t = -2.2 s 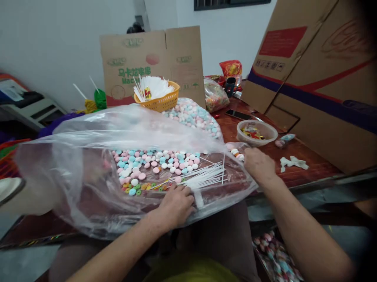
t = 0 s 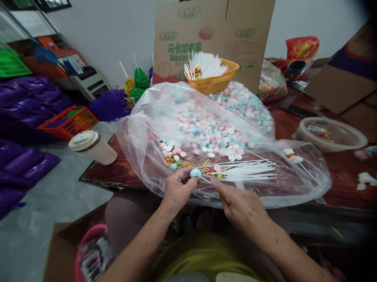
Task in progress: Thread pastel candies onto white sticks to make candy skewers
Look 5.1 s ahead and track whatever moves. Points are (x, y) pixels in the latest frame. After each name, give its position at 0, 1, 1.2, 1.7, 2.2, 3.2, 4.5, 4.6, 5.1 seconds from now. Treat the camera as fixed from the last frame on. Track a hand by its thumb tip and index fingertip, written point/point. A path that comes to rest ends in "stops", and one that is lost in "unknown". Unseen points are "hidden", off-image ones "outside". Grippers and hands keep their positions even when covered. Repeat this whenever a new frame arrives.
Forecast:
white stick for a candy skewer: (207, 181) (215, 175) (214, 179) (207, 185) (210, 178) (189, 149) (200, 171) (195, 166) (203, 180)
blue and pink candy pair: (195, 173) (217, 175) (215, 180) (209, 185) (212, 178) (190, 149) (202, 172) (196, 167) (205, 181)
left hand: (198, 178)/(197, 170) (192, 168)/(191, 162) (188, 166)/(190, 168) (191, 172)/(187, 173) (187, 170)/(189, 171) (180, 158)/(181, 156) (186, 163)/(181, 161) (190, 167)/(186, 163) (185, 167)/(180, 164)
right hand: (223, 194)/(210, 182) (220, 182)/(219, 187) (221, 186)/(218, 190) (220, 197)/(214, 196) (217, 186)/(214, 191) (193, 157)/(191, 160) (203, 175)/(201, 181) (200, 172)/(195, 175) (213, 188)/(207, 191)

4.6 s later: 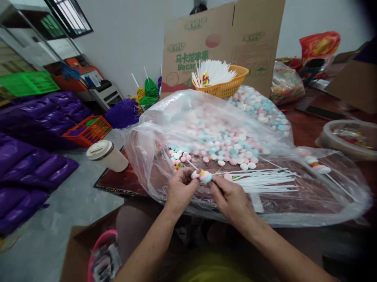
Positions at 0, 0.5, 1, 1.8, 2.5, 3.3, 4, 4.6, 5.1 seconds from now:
white stick for a candy skewer: (205, 177) (215, 192) (209, 195) (214, 184) (212, 190) (224, 184) (219, 189) (216, 180) (214, 158)
blue and pink candy pair: (206, 178) (216, 193) (210, 196) (217, 186) (215, 193) (227, 186) (223, 193) (217, 182) (218, 159)
white and pink candy pair: (196, 175) (190, 176) (195, 181) (206, 180) (206, 186) (217, 178) (212, 185) (213, 176) (210, 157)
left hand: (200, 178)/(195, 173) (195, 178)/(189, 174) (194, 187)/(194, 178) (193, 172)/(193, 173) (198, 185)/(202, 180) (201, 178)/(202, 177) (206, 180)/(207, 179) (212, 171)/(219, 173) (205, 160)/(205, 162)
right hand: (211, 184)/(206, 187) (225, 202)/(219, 204) (225, 213)/(215, 208) (223, 191)/(221, 196) (225, 200)/(219, 203) (234, 194)/(229, 195) (232, 202)/(228, 209) (223, 187)/(219, 191) (223, 164)/(222, 167)

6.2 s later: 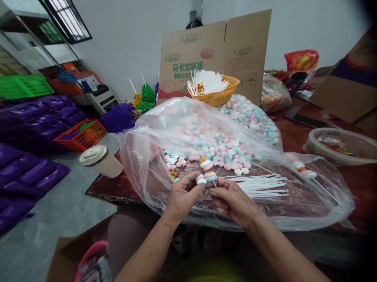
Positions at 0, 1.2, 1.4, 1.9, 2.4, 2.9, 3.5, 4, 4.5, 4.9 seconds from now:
white stick for a candy skewer: (209, 172) (214, 202) (214, 203) (206, 199) (205, 200) (285, 177) (313, 178) stops
white stick for a candy skewer: hidden hidden hidden hidden hidden hidden (215, 179) (223, 160) (224, 176) (222, 178)
blue and pink candy pair: (210, 176) (219, 206) (219, 207) (210, 203) (208, 205) (292, 183) (319, 184) stops
white and pink candy pair: (207, 165) (209, 197) (209, 198) (202, 194) (202, 196) (281, 174) (307, 173) (307, 173) (307, 173) hidden
white and pink candy pair: (201, 179) (192, 184) (194, 184) (194, 184) (198, 187) (270, 164) (296, 165) (296, 165) (296, 165) hidden
white and pink candy pair: hidden hidden hidden hidden hidden hidden hidden (197, 171) (209, 179) (210, 183)
left hand: (203, 183)/(200, 173) (194, 188)/(192, 180) (193, 190)/(193, 179) (192, 191)/(194, 181) (195, 173)/(200, 184) (211, 171)/(210, 166) (221, 190)/(222, 190) (203, 169)/(201, 168) (207, 178)/(206, 174) (212, 187)/(210, 179)
right hand: (211, 194)/(212, 192) (228, 217)/(223, 223) (228, 221)/(221, 223) (217, 214)/(213, 222) (217, 217)/(212, 224) (293, 195)/(287, 202) (227, 178)/(224, 178) (215, 164)/(216, 168) (215, 177)/(213, 180) (213, 180)/(215, 183)

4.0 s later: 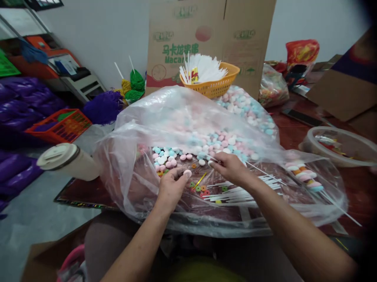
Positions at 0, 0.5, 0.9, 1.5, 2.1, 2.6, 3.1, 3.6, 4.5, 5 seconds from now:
white stick for a candy skewer: (217, 161) (218, 184) (216, 187) (208, 191) (207, 204) (205, 203) (232, 190) (231, 200) (200, 181) (220, 175)
white and pink candy pair: (187, 173) (200, 188) (201, 193) (188, 187) (190, 190) (198, 198) (233, 191) (232, 200) (200, 181) (220, 175)
left hand: (194, 171)/(192, 170) (198, 186)/(197, 180) (204, 199)/(201, 187) (193, 193)/(187, 184) (192, 197)/(192, 187) (195, 205)/(198, 195) (191, 184)/(192, 176) (194, 178)/(193, 182) (178, 191)/(177, 183) (195, 193)/(195, 193)
right hand: (208, 165)/(209, 169) (207, 187)/(205, 189) (205, 191)/(207, 192) (211, 204)/(203, 196) (219, 220)/(206, 202) (216, 219)/(204, 205) (232, 202)/(230, 207) (242, 208)/(238, 214) (204, 185)/(203, 189) (217, 183)/(219, 188)

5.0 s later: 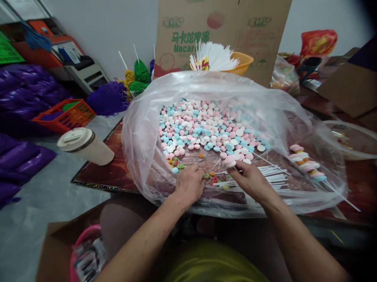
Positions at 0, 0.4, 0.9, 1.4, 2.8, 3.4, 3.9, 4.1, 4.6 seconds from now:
white stick for a candy skewer: (229, 163) (222, 190) (218, 191) (218, 192) (216, 194) (211, 185) (194, 144) (206, 152) (206, 166)
white and pink candy pair: (230, 163) (223, 191) (218, 192) (219, 193) (217, 194) (212, 186) (195, 144) (206, 153) (206, 167)
white and pink candy pair: hidden hidden hidden hidden hidden (188, 176) (181, 172) (187, 166) (200, 177)
left hand: (204, 179)/(204, 179) (198, 173)/(197, 172) (202, 178)/(197, 173) (201, 183)/(199, 177) (202, 181)/(196, 177) (197, 186)/(203, 177) (185, 172)/(185, 170) (189, 167)/(188, 164) (201, 177)/(201, 166)
right hand: (226, 170)/(227, 176) (233, 200)/(228, 205) (230, 204)/(225, 207) (231, 207)/(224, 205) (228, 206)/(224, 211) (217, 190)/(212, 195) (198, 151)/(201, 156) (203, 162)/(208, 167) (206, 178)/(206, 179)

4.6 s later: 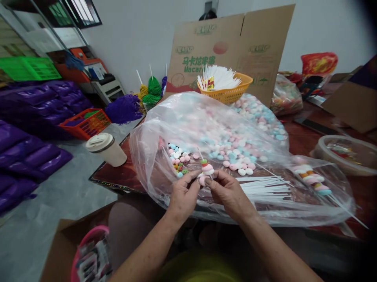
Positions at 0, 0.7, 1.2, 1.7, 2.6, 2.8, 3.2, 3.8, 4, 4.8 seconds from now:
white stick for a candy skewer: (207, 169) (216, 168) (207, 170) (215, 172) (213, 197) (211, 195) (209, 194) (200, 186) (202, 187) (232, 201)
white and pink candy pair: (207, 170) (216, 168) (207, 170) (215, 173) (214, 199) (213, 197) (211, 197) (201, 188) (202, 189) (235, 203)
white and pink candy pair: (202, 179) (202, 176) (201, 179) (198, 178) (201, 180) (199, 179) (196, 181) (192, 178) (196, 180) (225, 194)
left hand: (203, 179)/(204, 170) (201, 180)/(200, 174) (200, 179)/(200, 177) (201, 180)/(198, 176) (199, 187)/(201, 179) (200, 182)/(199, 176) (193, 171)/(197, 173) (192, 170)/(193, 174) (196, 172)/(198, 175) (214, 182)/(211, 183)
right hand: (207, 179)/(208, 182) (209, 175)/(213, 181) (204, 180)/(206, 181) (216, 185)/(217, 194) (226, 215)/(220, 213) (223, 210)/(218, 211) (223, 210)/(217, 211) (211, 199)/(205, 203) (212, 201)/(208, 207) (248, 215)/(244, 221)

